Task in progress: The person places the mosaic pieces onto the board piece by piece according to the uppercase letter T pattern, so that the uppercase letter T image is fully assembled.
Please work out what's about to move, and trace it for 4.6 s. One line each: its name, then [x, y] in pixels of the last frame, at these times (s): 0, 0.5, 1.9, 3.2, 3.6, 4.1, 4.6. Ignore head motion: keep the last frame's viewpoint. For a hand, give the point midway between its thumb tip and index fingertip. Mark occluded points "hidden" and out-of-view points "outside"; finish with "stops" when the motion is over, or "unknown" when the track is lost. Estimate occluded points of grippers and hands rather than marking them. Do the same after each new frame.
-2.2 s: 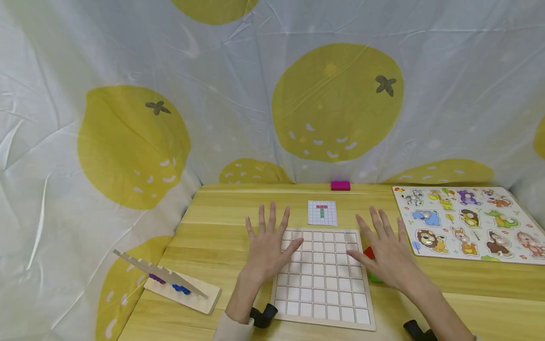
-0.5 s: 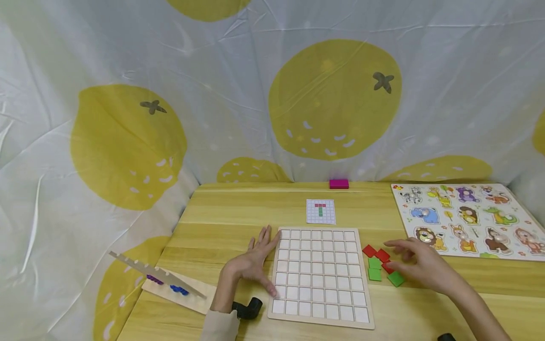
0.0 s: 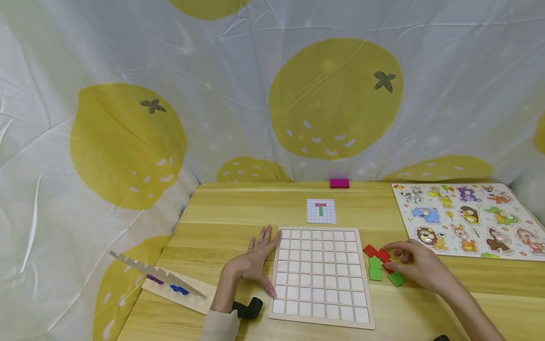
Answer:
red square tile: [383, 255] [383, 255] [365, 245] [328, 244] stops
right hand: [379, 260] [377, 256] [361, 248] [323, 246] stops

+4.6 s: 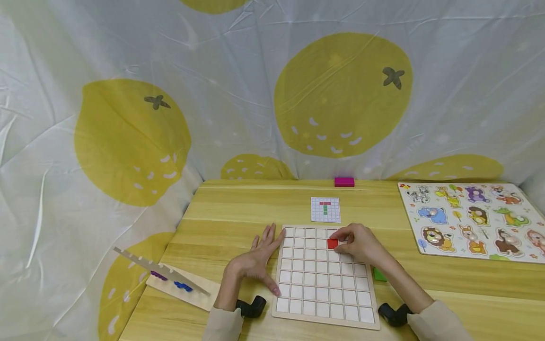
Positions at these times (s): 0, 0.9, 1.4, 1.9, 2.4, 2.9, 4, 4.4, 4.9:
red square tile: hidden [374, 248] [374, 248] [379, 245] [379, 246] [378, 243] [325, 240] [321, 242] [321, 242]
right hand: [327, 247] [373, 251] [368, 250] [373, 247] [375, 249] [375, 247] [321, 243] [316, 245] [316, 246]

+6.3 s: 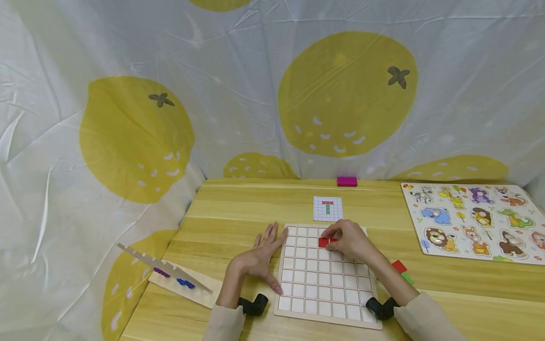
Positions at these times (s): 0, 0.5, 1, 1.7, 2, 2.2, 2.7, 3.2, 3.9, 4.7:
red square tile: [399, 267] [399, 267] [399, 267] [396, 265] [396, 265] [396, 265] [396, 265] [396, 265] [396, 264] [389, 253]
right hand: [320, 244] [360, 246] [389, 262] [391, 265] [391, 265] [392, 266] [393, 267] [393, 267] [392, 269] [385, 256]

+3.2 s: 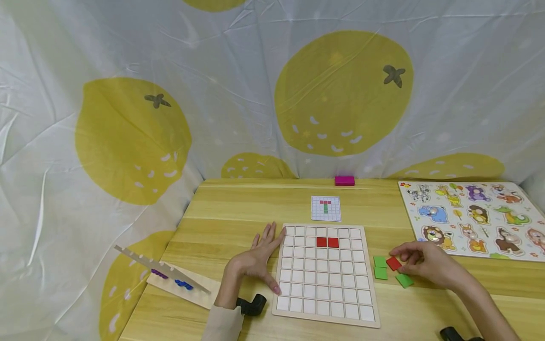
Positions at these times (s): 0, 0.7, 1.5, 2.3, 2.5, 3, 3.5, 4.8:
red square tile: [393, 263] [394, 263] [387, 252] [315, 241] [312, 241] stops
right hand: [391, 266] [389, 268] [382, 255] [309, 243] [306, 242] [304, 243] [303, 243] [336, 238]

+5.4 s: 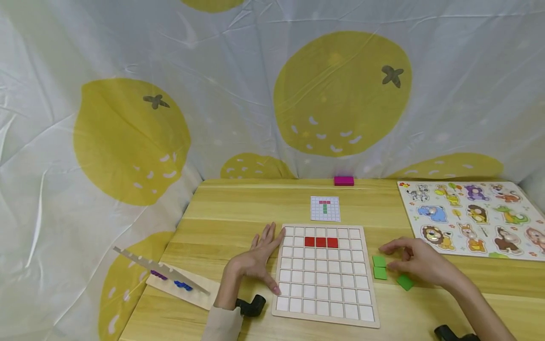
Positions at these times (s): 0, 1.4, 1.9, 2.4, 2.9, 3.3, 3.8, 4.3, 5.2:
green square tile: [405, 282] [405, 282] [405, 282] [404, 280] [399, 271] [365, 258] [329, 250] [322, 252] [321, 253]
right hand: [378, 260] [403, 282] [402, 283] [401, 282] [395, 273] [360, 262] [324, 254] [317, 256] [317, 256]

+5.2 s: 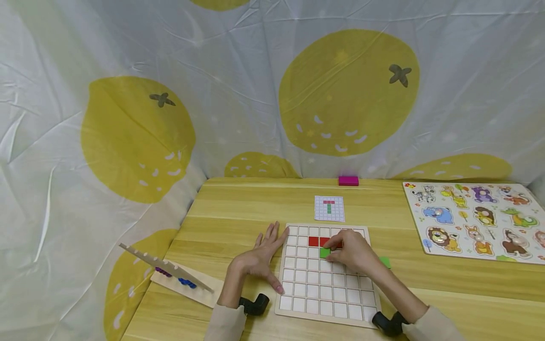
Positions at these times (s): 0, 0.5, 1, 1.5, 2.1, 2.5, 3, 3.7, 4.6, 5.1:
green square tile: [385, 261] [385, 261] [385, 261] [385, 261] [385, 261] [384, 262] [386, 258] [385, 255] [328, 264] [325, 265]
right hand: [320, 256] [321, 256] [325, 253] [371, 253] [380, 264] [380, 264] [381, 263] [381, 258] [324, 266] [320, 269]

